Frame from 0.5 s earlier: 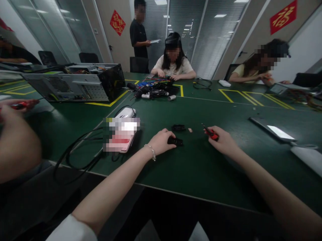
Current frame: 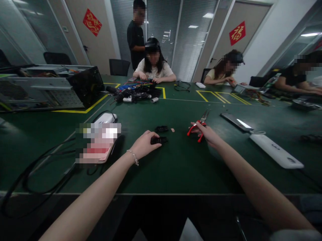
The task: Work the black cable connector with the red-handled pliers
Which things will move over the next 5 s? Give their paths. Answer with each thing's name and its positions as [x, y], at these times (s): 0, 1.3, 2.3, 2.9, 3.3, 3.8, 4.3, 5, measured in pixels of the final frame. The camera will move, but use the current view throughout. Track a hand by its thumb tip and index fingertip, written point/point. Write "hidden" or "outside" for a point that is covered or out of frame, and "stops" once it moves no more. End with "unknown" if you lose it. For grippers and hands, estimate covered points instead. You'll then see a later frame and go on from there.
red-handled pliers: [200, 125] [185, 135] [181, 139] stops
right hand: [196, 122]/[191, 123] [187, 140]/[183, 131] [183, 143]/[181, 137] [184, 142]/[181, 137] [184, 143]/[183, 139] stops

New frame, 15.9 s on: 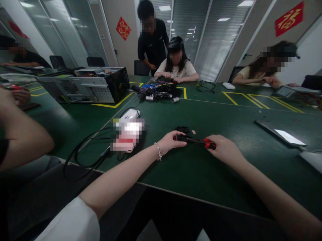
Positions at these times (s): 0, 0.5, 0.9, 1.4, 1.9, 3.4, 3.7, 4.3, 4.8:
red-handled pliers: [206, 143] [206, 142] [205, 141] [204, 141] [206, 141] [207, 140] [206, 141] [207, 140] [211, 138]
black cable connector: [182, 138] [181, 138] [181, 137] [181, 137] [182, 135] [182, 136] [182, 136] [183, 135] [188, 133]
left hand: [186, 146]/[185, 136] [186, 146]/[185, 136] [186, 144]/[185, 135] [184, 143]/[184, 135] [187, 143]/[186, 133] [186, 142]/[186, 133] [186, 142]/[185, 133] [186, 142]/[186, 133] [192, 140]/[192, 131]
right hand: [208, 146]/[206, 143] [208, 146]/[206, 143] [209, 145]/[207, 141] [208, 145]/[206, 142] [209, 144]/[208, 142] [210, 144]/[208, 140] [209, 145]/[208, 142] [210, 144]/[208, 140] [215, 142]/[213, 139]

